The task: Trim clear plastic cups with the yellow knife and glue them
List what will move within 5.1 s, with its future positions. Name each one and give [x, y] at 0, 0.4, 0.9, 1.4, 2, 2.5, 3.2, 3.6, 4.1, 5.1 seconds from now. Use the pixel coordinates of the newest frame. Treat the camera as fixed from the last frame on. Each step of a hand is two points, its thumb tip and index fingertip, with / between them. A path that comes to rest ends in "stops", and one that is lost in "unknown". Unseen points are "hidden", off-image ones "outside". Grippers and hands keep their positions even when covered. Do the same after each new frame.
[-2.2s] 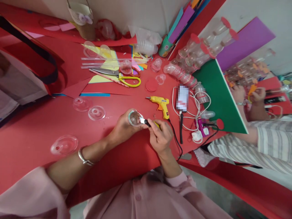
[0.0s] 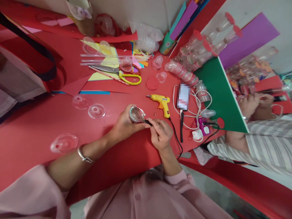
left hand: [150, 125]/[138, 113] [149, 123]/[139, 113] [149, 123]/[139, 115] [150, 124]/[139, 116] [152, 127]/[140, 118] [151, 126]/[137, 112] [144, 125]/[141, 110] [135, 120]/[142, 111] [135, 118]/[140, 110] [135, 117]/[136, 108]
right hand: [152, 126]/[147, 119] [151, 126]/[147, 118] [151, 126]/[147, 119] [151, 126]/[147, 119] [151, 127]/[148, 120] [157, 125]/[154, 116] [152, 127]/[148, 120] [151, 126]/[147, 120] stops

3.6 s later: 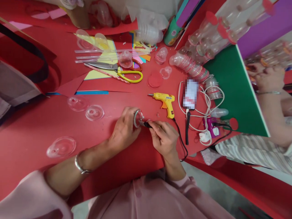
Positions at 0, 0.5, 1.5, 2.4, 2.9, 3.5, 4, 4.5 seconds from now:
clear plastic cup: [138, 119] [138, 117] [135, 114] [136, 114] [136, 115] [136, 114] stops
left hand: [135, 122]/[142, 113] [135, 119]/[140, 111] [135, 118]/[136, 109] [136, 119]/[136, 110] [135, 120]/[137, 110] [138, 119]/[137, 111] [150, 123]/[136, 112] [149, 122]/[136, 112]

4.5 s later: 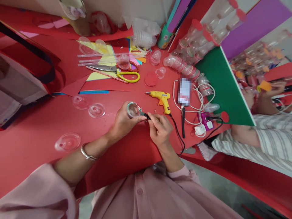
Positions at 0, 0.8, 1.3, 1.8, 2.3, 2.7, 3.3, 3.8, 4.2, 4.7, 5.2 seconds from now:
clear plastic cup: [134, 109] [133, 109] [133, 110] [133, 110] [132, 109] [134, 111] [134, 112] [135, 110] [135, 112] [135, 113] [138, 114]
yellow and black utility knife: [152, 118] [153, 119] [153, 119] [152, 119] [152, 119] [151, 120] [152, 118] [151, 120] [151, 119] [158, 117] [157, 114]
left hand: [148, 116]/[135, 108] [148, 119]/[135, 106] [147, 118]/[135, 107] [149, 118]/[135, 110] [149, 121]/[134, 107] [150, 123]/[137, 109] [150, 121]/[137, 111] [149, 122]/[137, 109] [150, 121]/[138, 111] [150, 121]/[139, 109] [141, 121]/[140, 110]
right hand: [150, 120]/[147, 113] [152, 121]/[148, 115] [152, 121]/[148, 114] [152, 121]/[149, 114] [151, 122]/[148, 114] [150, 122]/[146, 115] [150, 122]/[146, 114] [151, 122]/[146, 115] [150, 122]/[147, 115] [156, 120]/[153, 111] [146, 116]/[150, 110]

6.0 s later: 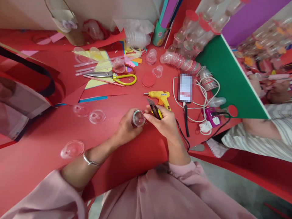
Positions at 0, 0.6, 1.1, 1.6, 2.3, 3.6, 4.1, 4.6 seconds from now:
clear plastic cup: [139, 118] [134, 115] [133, 114] [130, 113] [132, 113] [132, 114] [132, 114] [130, 113]
yellow and black utility knife: [156, 111] [155, 109] [156, 108] [153, 114] [149, 120] [149, 120] [149, 119] [157, 115]
left hand: [141, 125]/[141, 115] [143, 121]/[136, 111] [143, 119]/[137, 109] [141, 117]/[130, 108] [145, 122]/[132, 105] [142, 118]/[133, 109] [142, 118]/[132, 110] [143, 117]/[129, 109]
right hand: [144, 114]/[146, 108] [149, 114]/[148, 106] [155, 112]/[151, 106] [152, 117]/[148, 112] [152, 125]/[147, 116] [153, 122]/[146, 117] [152, 123]/[146, 117] [157, 120]/[155, 110]

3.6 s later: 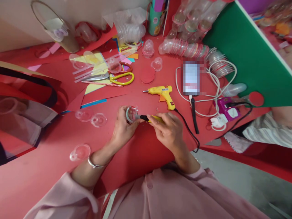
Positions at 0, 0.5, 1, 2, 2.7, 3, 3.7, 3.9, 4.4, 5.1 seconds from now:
yellow and black utility knife: [150, 119] [150, 119] [158, 113] [151, 119] [152, 117] [154, 117] [147, 121] stops
left hand: [142, 118]/[132, 110] [143, 118]/[131, 110] [143, 117]/[128, 110] [144, 118]/[129, 110] [141, 116]/[128, 111] [145, 122]/[127, 107] [145, 125]/[129, 107] [145, 125]/[128, 106] [145, 123]/[128, 108] [144, 121]/[128, 110]
right hand: [154, 121]/[147, 117] [154, 122]/[147, 117] [159, 119]/[154, 109] [155, 122]/[148, 116] [156, 121]/[149, 115] [156, 120]/[152, 113] [149, 124]/[145, 118] stops

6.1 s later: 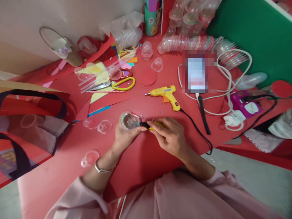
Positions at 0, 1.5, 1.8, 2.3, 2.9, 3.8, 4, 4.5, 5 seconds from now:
yellow and black utility knife: [150, 125] [151, 126] [151, 126] [155, 122] [156, 122] [156, 129] stops
left hand: [148, 127]/[134, 116] [148, 131]/[132, 115] [148, 130]/[133, 115] [145, 123]/[131, 113] [148, 130]/[137, 115] [149, 133]/[138, 118] [149, 132]/[137, 118] [149, 131]/[139, 120] [150, 131]/[139, 121]
right hand: [154, 128]/[147, 122] [155, 129]/[148, 123] [154, 129]/[148, 123] [158, 125]/[152, 118] [160, 124]/[155, 120] [157, 133]/[154, 122] [157, 133]/[154, 123] stops

